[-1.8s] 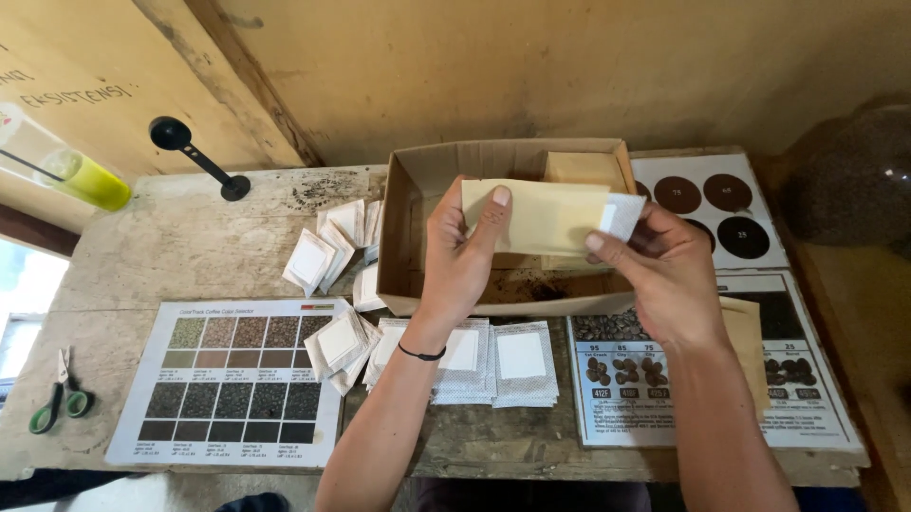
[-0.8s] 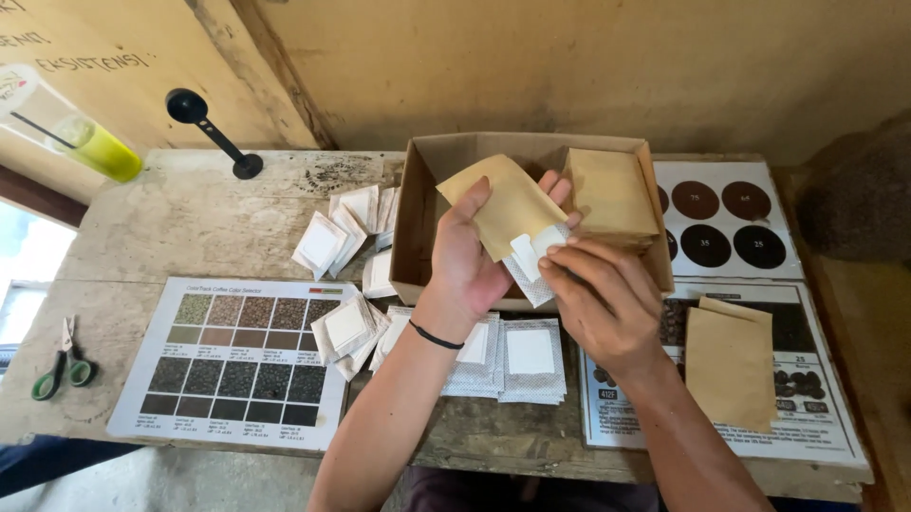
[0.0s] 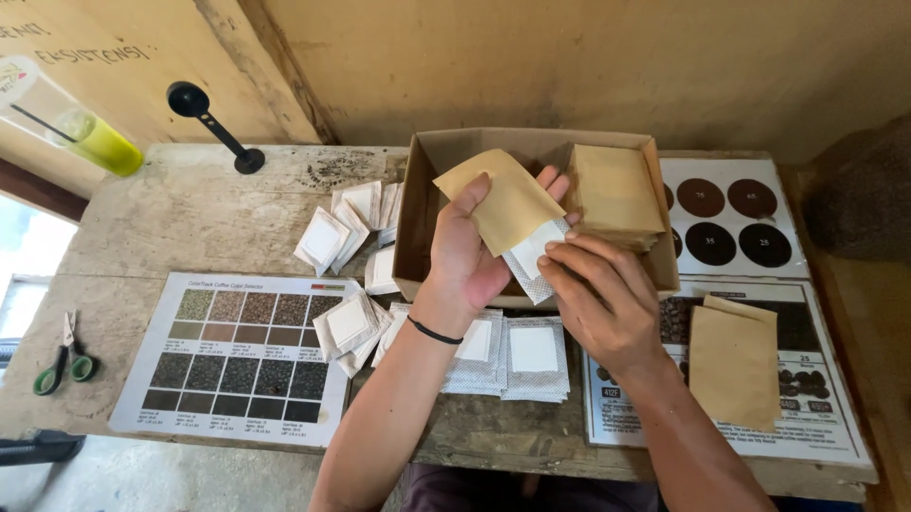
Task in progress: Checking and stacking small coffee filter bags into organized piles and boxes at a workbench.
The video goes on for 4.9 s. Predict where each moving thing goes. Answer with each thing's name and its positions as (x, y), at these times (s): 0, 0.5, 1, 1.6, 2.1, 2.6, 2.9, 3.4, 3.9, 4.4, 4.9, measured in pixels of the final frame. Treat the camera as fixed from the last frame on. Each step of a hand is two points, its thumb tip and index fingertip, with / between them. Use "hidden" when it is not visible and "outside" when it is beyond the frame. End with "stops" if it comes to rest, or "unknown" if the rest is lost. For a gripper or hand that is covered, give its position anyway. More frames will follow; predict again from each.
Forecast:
kraft paper pouch: (498, 201) (519, 201) (506, 201) (518, 214) (507, 222) (513, 226) (513, 225) (555, 198) (587, 202) (588, 204) (594, 225)
white coffee filter bag: (538, 259) (541, 271) (546, 260) (547, 266) (531, 269) (524, 266) (523, 265) (614, 228) hidden hidden hidden
left hand: (496, 180)/(517, 178) (515, 181)/(555, 160) (503, 175)/(537, 152) (513, 174)/(553, 171) (494, 191)/(488, 167) (509, 192)/(512, 181) (510, 194)/(511, 179) (519, 173)/(513, 170) (522, 196)/(534, 198) (552, 205)/(556, 204) (577, 209)/(572, 202)
right hand: (548, 259)/(539, 263) (550, 254)/(547, 262) (568, 244)/(555, 248) (576, 249)/(560, 251) (559, 257)/(544, 260) (542, 256)/(538, 260) (544, 254)/(542, 259) (601, 238)/(603, 232) (627, 227)/(637, 221) (619, 224)/(622, 221) (616, 223)/(630, 216)

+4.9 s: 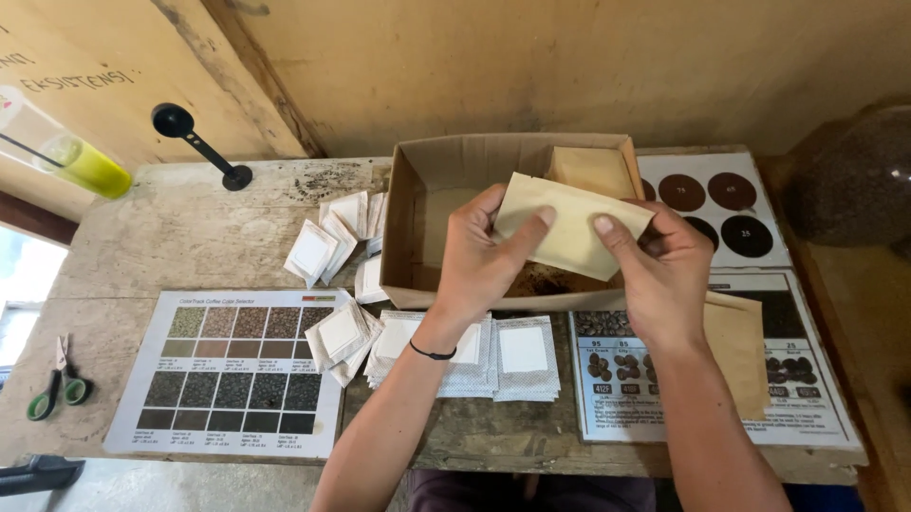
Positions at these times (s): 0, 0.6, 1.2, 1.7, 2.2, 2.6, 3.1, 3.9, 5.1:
kraft paper pouch: (572, 226) (560, 238) (570, 190) (589, 188) (581, 182) (578, 180) (578, 183) (578, 237) (583, 205)
left hand: (554, 211)/(549, 205) (556, 215)/(550, 209) (570, 232)/(561, 243) (566, 246)/(556, 251) (572, 239)/(556, 255) (565, 238)/(556, 247) (564, 236)/(556, 244) (571, 235)/(568, 251) (562, 242)/(553, 254)
right hand: (595, 223)/(608, 215) (586, 234)/(593, 233) (609, 221)/(619, 228) (577, 236)/(579, 252) (579, 235)/(586, 259) (583, 234)/(589, 261) (581, 233)/(589, 258) (586, 226)/(589, 245) (582, 236)/(593, 232)

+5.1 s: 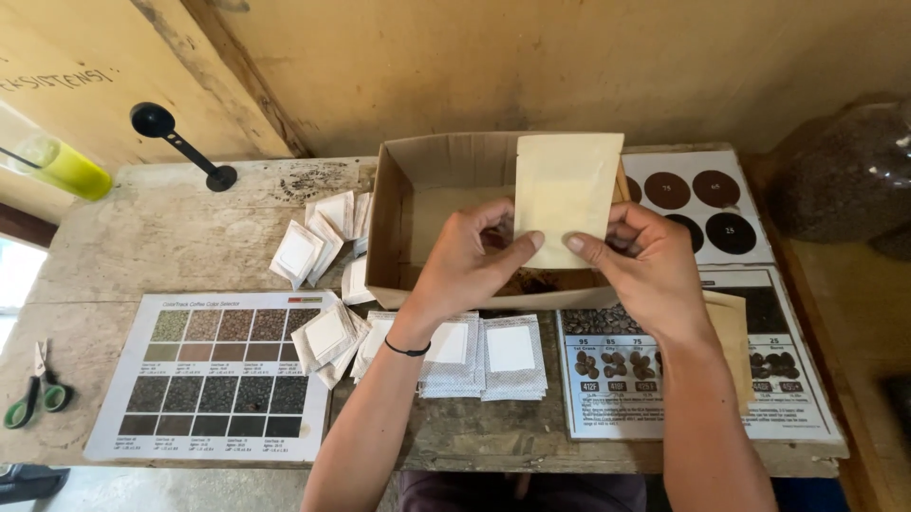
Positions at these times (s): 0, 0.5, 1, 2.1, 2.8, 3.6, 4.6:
kraft paper pouch: (565, 199) (559, 175) (588, 183) (591, 182) (597, 186) stops
left hand: (545, 237)/(536, 249) (546, 199)/(521, 175) (578, 199)/(556, 199) (585, 177)/(539, 180) (681, 288)/(654, 322) (695, 407)/(695, 384) (687, 407)/(691, 379)
right hand: (566, 231)/(577, 227) (695, 182)/(696, 178) (638, 205)/(636, 193) (614, 215)/(616, 201) (735, 214)/(696, 240) (713, 401)/(710, 381) (721, 402)/(705, 393)

